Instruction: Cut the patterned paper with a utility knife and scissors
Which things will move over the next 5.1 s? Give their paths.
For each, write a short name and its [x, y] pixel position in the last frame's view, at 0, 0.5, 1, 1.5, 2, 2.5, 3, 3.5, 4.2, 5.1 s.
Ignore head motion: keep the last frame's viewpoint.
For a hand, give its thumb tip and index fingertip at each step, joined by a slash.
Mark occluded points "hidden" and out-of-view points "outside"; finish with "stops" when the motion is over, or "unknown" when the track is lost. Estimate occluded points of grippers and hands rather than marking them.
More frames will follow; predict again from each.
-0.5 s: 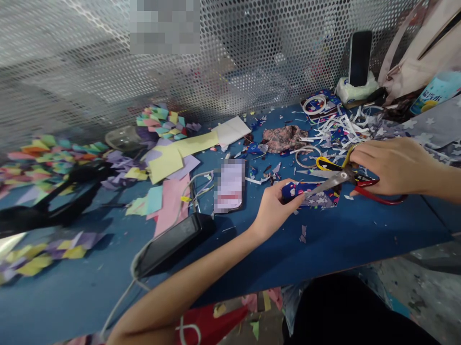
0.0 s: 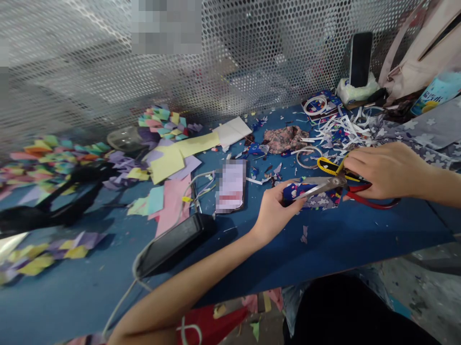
blue patterned folded paper: [313, 196] [313, 195] [312, 194] [311, 193] [311, 193] [312, 196] [312, 196] [313, 198] [317, 203] [317, 207]
left hand: [305, 197]/[303, 193] [305, 196]/[305, 190] [304, 196]/[303, 191] [304, 193]/[302, 190] [303, 195]/[302, 195] [306, 197]/[304, 198] [306, 196]/[303, 195] [310, 195]/[304, 197] [316, 197]/[308, 202] [315, 199]/[313, 201]
right hand: [342, 192]/[350, 175] [343, 191]/[351, 174] [341, 190]/[351, 173] [338, 189]/[348, 171] [338, 191]/[347, 170] [334, 192]/[343, 172] [332, 190]/[341, 172] [333, 190]/[342, 173] [335, 199]/[342, 177] [334, 188]/[343, 172]

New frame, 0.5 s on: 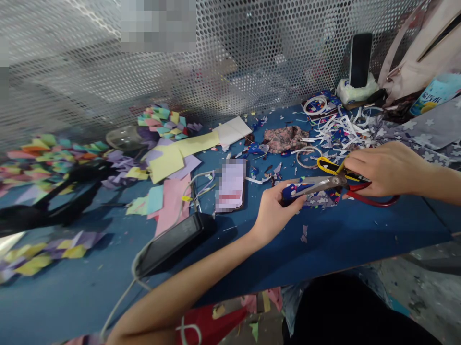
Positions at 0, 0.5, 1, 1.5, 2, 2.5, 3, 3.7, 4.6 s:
blue patterned folded paper: [313, 195] [312, 194] [311, 192] [311, 193] [312, 196] [312, 196] [313, 198] [316, 203] [317, 206]
left hand: [304, 195]/[305, 190] [304, 195]/[303, 190] [303, 193]/[302, 190] [303, 194]/[301, 195] [306, 197]/[304, 198] [306, 196]/[303, 194] [310, 195]/[303, 196] [316, 197]/[308, 202] [315, 198]/[312, 200]
right hand: [342, 190]/[350, 173] [340, 190]/[351, 172] [338, 188]/[348, 171] [337, 190]/[346, 170] [334, 191]/[342, 172] [332, 189]/[340, 172] [333, 189]/[342, 173] [335, 198]/[341, 177] [334, 188]/[343, 172]

